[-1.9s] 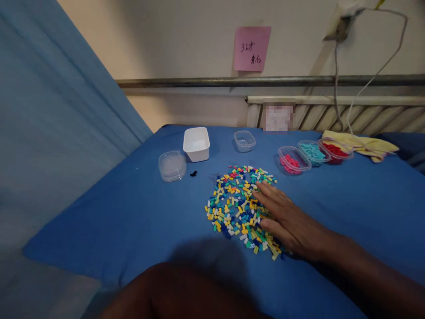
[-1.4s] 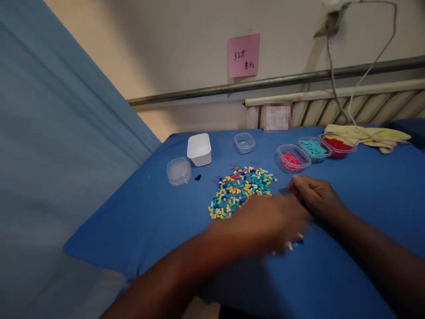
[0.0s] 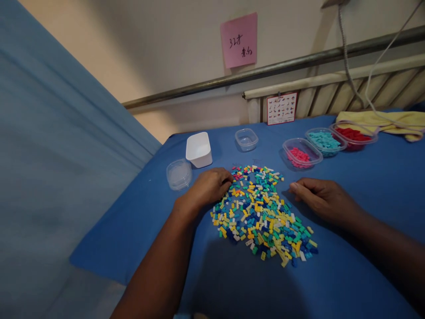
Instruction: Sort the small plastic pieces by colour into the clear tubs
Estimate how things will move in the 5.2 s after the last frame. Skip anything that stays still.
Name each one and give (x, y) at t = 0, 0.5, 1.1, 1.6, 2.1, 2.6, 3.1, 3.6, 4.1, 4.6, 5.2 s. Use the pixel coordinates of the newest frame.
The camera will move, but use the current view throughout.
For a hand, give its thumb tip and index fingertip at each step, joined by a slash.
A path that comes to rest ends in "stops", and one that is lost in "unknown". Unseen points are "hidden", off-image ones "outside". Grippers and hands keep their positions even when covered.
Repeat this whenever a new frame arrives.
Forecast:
small pink plastic piece: (236, 176) (236, 177) (278, 192) hidden hidden hidden hidden hidden hidden hidden hidden
left hand: (229, 183)/(233, 184) (234, 184)/(238, 182) (277, 195)/(282, 192) (224, 165)/(228, 160) unknown
right hand: (291, 188)/(299, 202) (290, 188)/(296, 201) (279, 194)/(279, 189) (312, 161)/(308, 155) (289, 183)/(283, 181) (288, 182)/(283, 181) (279, 189)/(275, 178) (283, 184)/(280, 181) (280, 184)/(278, 181) stops

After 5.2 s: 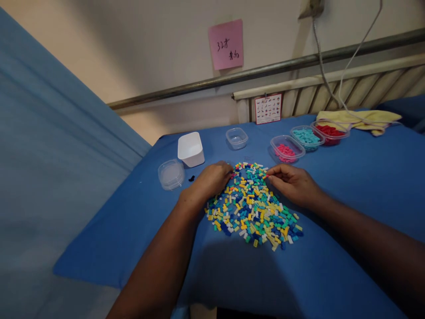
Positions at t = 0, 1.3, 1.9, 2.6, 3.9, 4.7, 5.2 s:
right hand: (268, 179)/(266, 176) (268, 178)/(263, 173) (277, 168)/(272, 167) (275, 179)/(268, 179) (274, 173)/(267, 171) (271, 176)/(265, 175) (271, 176)/(266, 174)

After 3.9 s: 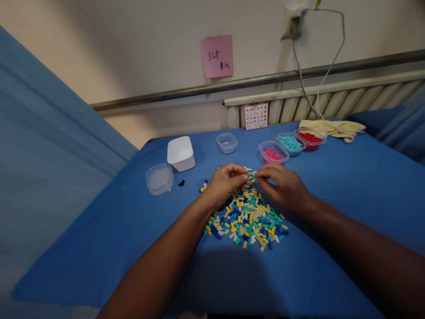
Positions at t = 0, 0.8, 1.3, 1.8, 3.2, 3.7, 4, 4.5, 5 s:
pile of mixed-colour plastic pieces: (245, 215) (245, 215) (245, 215) (245, 215) (245, 215) (245, 215) (245, 215) (254, 211) (237, 192)
left hand: (249, 177)/(244, 173) (229, 170)/(231, 170) (224, 170)/(226, 170) (232, 170)/(234, 172) (236, 172)/(237, 171) (261, 138)/(260, 137) (217, 173)/(212, 166) (254, 197)/(237, 178) (276, 219)/(277, 204)

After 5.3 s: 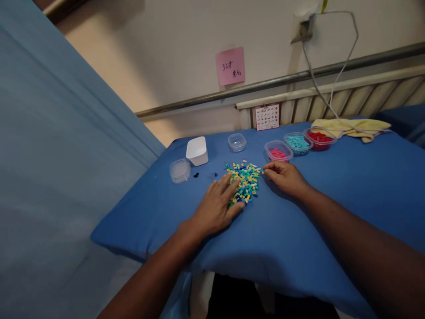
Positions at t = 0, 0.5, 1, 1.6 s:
left hand: (245, 206)/(241, 181) (251, 193)/(242, 172) (253, 174)/(252, 164) (237, 169)/(240, 166)
right hand: (263, 171)/(262, 171) (267, 167)/(264, 169) (255, 173)/(253, 164) (240, 168)/(243, 163)

